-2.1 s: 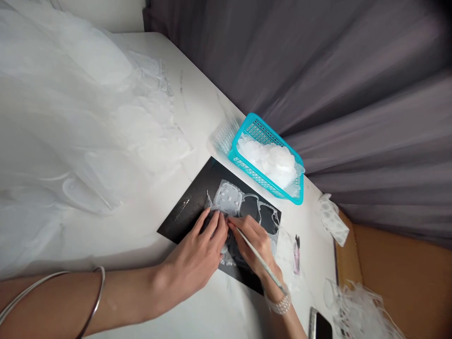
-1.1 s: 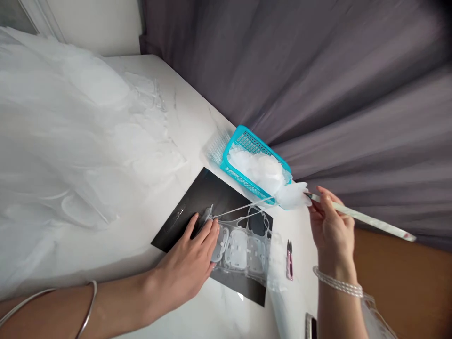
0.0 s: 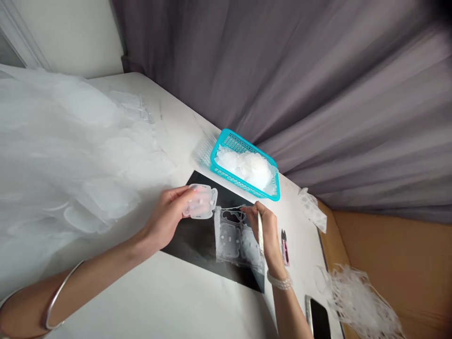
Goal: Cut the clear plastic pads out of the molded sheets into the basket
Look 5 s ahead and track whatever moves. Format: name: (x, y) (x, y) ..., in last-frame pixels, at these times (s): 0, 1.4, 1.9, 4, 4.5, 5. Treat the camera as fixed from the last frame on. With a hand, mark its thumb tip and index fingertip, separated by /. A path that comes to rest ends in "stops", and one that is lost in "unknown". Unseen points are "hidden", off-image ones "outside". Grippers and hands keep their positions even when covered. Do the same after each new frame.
white craft knife: (261, 233) (275, 237) (263, 246) (263, 227) (294, 290) (283, 274)
clear molded plastic sheet: (237, 232) (220, 235) (219, 235) (228, 231) (225, 233) (219, 240)
clear plastic pad: (201, 202) (207, 206) (214, 205) hidden hidden hidden
clear plastic pad: (230, 241) (230, 241) (230, 241) (230, 241) (229, 245) (239, 248)
clear plastic pad: (211, 236) (211, 236) (211, 236) (211, 236) (208, 248) (218, 258)
clear plastic pad: (251, 247) (251, 247) (251, 247) (251, 247) (253, 249) (264, 245)
left hand: (204, 189)/(209, 191) (200, 189)/(212, 192) (198, 192)/(206, 192) (210, 219)/(218, 209) (199, 226)/(201, 222) unknown
right hand: (244, 207)/(260, 217) (237, 210)/(251, 221) (230, 212)/(247, 224) (271, 207)/(271, 207) (275, 256)/(268, 244) (264, 249)/(254, 246)

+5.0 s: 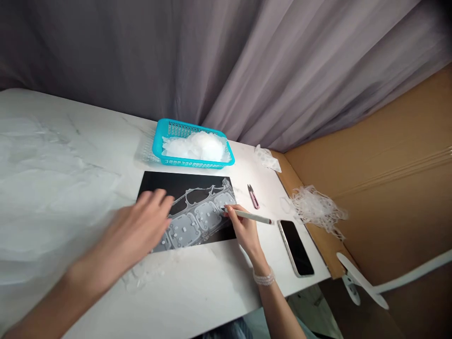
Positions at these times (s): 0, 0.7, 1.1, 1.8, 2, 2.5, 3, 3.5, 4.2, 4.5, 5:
white craft knife: (249, 216) (238, 221) (227, 234) (261, 200) (250, 205) (247, 209) (245, 230) (270, 221) (238, 191) (238, 192) (236, 223)
clear molded plastic sheet: (192, 219) (179, 217) (179, 215) (182, 215) (181, 211) (181, 211) (181, 212) (183, 212) (195, 215) (194, 216) (195, 206)
clear plastic pad: (225, 202) (226, 201) (226, 201) (226, 201) (226, 201) (226, 201) (226, 201) (226, 201) (233, 209) (230, 210) (226, 210)
right hand: (229, 206)/(224, 209) (223, 209)/(218, 216) (221, 215)/(212, 205) (242, 196)/(237, 194) (231, 201)/(225, 199) (228, 206)/(222, 202) (226, 217)/(219, 212) (248, 206)/(241, 202) (225, 185)/(215, 181) (229, 184)/(220, 180) (220, 206)/(212, 205)

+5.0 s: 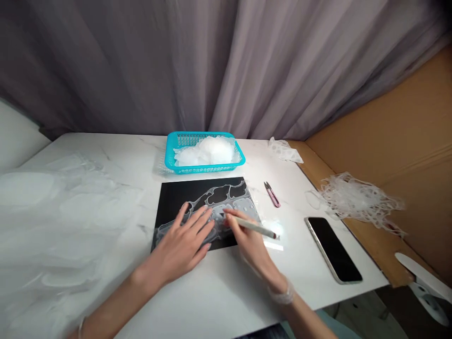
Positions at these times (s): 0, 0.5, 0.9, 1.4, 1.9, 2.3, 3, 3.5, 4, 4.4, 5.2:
white craft knife: (251, 226) (233, 237) (226, 257) (216, 263) (330, 223) (275, 301) (232, 222) (234, 220) (245, 236) stops
clear molded plastic sheet: (208, 212) (207, 214) (210, 216) (208, 210) (205, 217) (197, 221) (196, 220) (193, 223) (197, 216) stops
clear plastic pad: (221, 217) (221, 217) (221, 217) (220, 213) (276, 211) (219, 233) (212, 233) (220, 247) (209, 240) (208, 246) (210, 246)
left hand: (207, 242)/(212, 222) (205, 247)/(211, 229) (205, 247)/(210, 228) (205, 248)/(212, 228) (203, 246)/(216, 227) (221, 212)/(231, 223) (208, 229)/(214, 224) (204, 265)/(227, 257) (210, 229)/(211, 227) (220, 236)/(219, 234) (220, 235)/(220, 239)
right hand: (231, 210)/(225, 209) (215, 225)/(212, 225) (213, 236)/(208, 237) (211, 234)/(203, 222) (301, 203)/(289, 202) (234, 249)/(221, 232) (226, 210)/(225, 205) (229, 207)/(227, 195) (225, 225)/(236, 230) (225, 232)/(235, 234) (229, 230)/(239, 232)

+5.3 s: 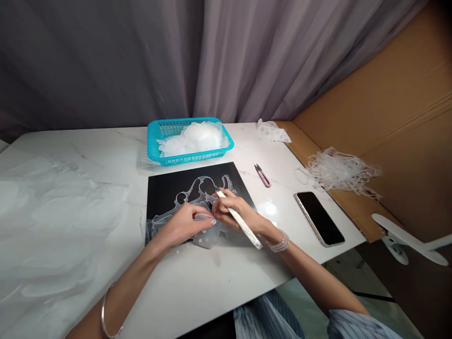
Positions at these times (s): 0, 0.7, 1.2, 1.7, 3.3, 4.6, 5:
white craft knife: (239, 219) (238, 224) (272, 228) (282, 252) (361, 169) (244, 188) (210, 215)
clear molded plastic sheet: (192, 203) (192, 205) (201, 198) (205, 204) (205, 204) (182, 208) (183, 201)
clear plastic pad: (204, 233) (204, 239) (205, 240) (208, 242) (340, 161) hidden hidden
clear plastic pad: (191, 214) (191, 214) (191, 214) (191, 214) (191, 214) (184, 209) (182, 204)
clear plastic pad: (221, 206) (221, 206) (221, 206) (221, 206) (221, 206) (224, 187) (230, 180)
left hand: (213, 220)/(216, 224) (214, 225)/(216, 229) (219, 222)/(218, 225) (207, 223)/(207, 231) (186, 204)/(190, 193) (166, 202)/(170, 197) (180, 233)/(190, 222)
right hand: (220, 215)/(231, 215) (218, 224)/(227, 222) (232, 205)/(251, 215) (224, 221)/(267, 239) (352, 162)/(358, 171) (222, 172)/(215, 177) (185, 212)/(183, 211)

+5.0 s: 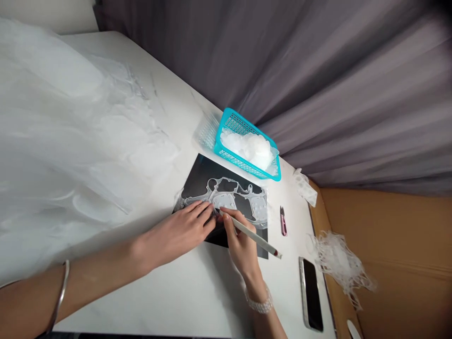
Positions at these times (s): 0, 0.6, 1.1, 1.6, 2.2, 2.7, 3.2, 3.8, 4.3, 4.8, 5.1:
white craft knife: (251, 234) (241, 236) (229, 248) (240, 244) (323, 268) (270, 236) (264, 238) (303, 269) (309, 276) (295, 257) (294, 253)
clear molded plastic sheet: (225, 200) (222, 202) (223, 201) (227, 201) (234, 208) (233, 200) (233, 195) (231, 214) stops
clear plastic pad: (225, 201) (225, 201) (225, 201) (228, 201) (265, 216) (236, 226) (236, 217) (247, 216) (251, 220) (241, 210) (239, 210)
left hand: (201, 225)/(214, 221) (199, 226)/(211, 218) (197, 227)/(211, 218) (191, 223)/(210, 215) (239, 207)/(235, 214) (241, 221)/(234, 220) (242, 207)/(236, 212) (249, 203)/(251, 202) (252, 208)/(254, 207) (246, 196)/(248, 196) (242, 195)/(246, 197)
right hand: (226, 213)/(220, 209) (222, 216)/(214, 217) (219, 221)/(211, 207) (227, 214)/(218, 202) (282, 233)/(276, 224) (250, 213)/(262, 223) (255, 210)/(264, 225) (271, 217)/(285, 237) (273, 221)/(289, 248) (260, 217)/(273, 234) (256, 217)/(270, 231)

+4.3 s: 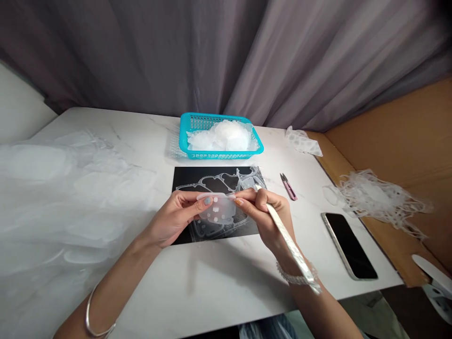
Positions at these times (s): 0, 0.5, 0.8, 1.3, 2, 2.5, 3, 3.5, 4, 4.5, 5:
white craft knife: (286, 235) (275, 223) (274, 219) (274, 198) (268, 202) (251, 179) (263, 188) (270, 194) (291, 172) (278, 198) (246, 218)
clear molded plastic sheet: (220, 193) (220, 193) (220, 193) (220, 193) (220, 193) (220, 193) (220, 193) (218, 207) (223, 201) (223, 197) (218, 195)
clear plastic pad: (216, 208) (210, 203) (209, 204) (227, 176) (190, 177) (202, 186) hidden hidden hidden hidden hidden
clear plastic pad: (251, 182) (251, 182) (251, 182) (251, 182) (251, 182) (251, 182) (251, 182) (254, 187) (270, 171) (266, 172) (266, 172)
left hand: (214, 197)/(222, 194) (208, 189)/(217, 187) (206, 190)/(215, 189) (190, 179)/(201, 181) (159, 166)/(195, 168) (174, 174)/(206, 178) (183, 180)/(205, 180) (197, 197)/(202, 193) (211, 198)/(211, 204) (218, 234)/(225, 220) (212, 236)/(224, 219)
right hand: (237, 200)/(267, 216) (230, 201)/(252, 209) (227, 202)/(252, 207) (242, 176)/(260, 186) (237, 172)/(249, 186) (215, 173)/(237, 175) unknown

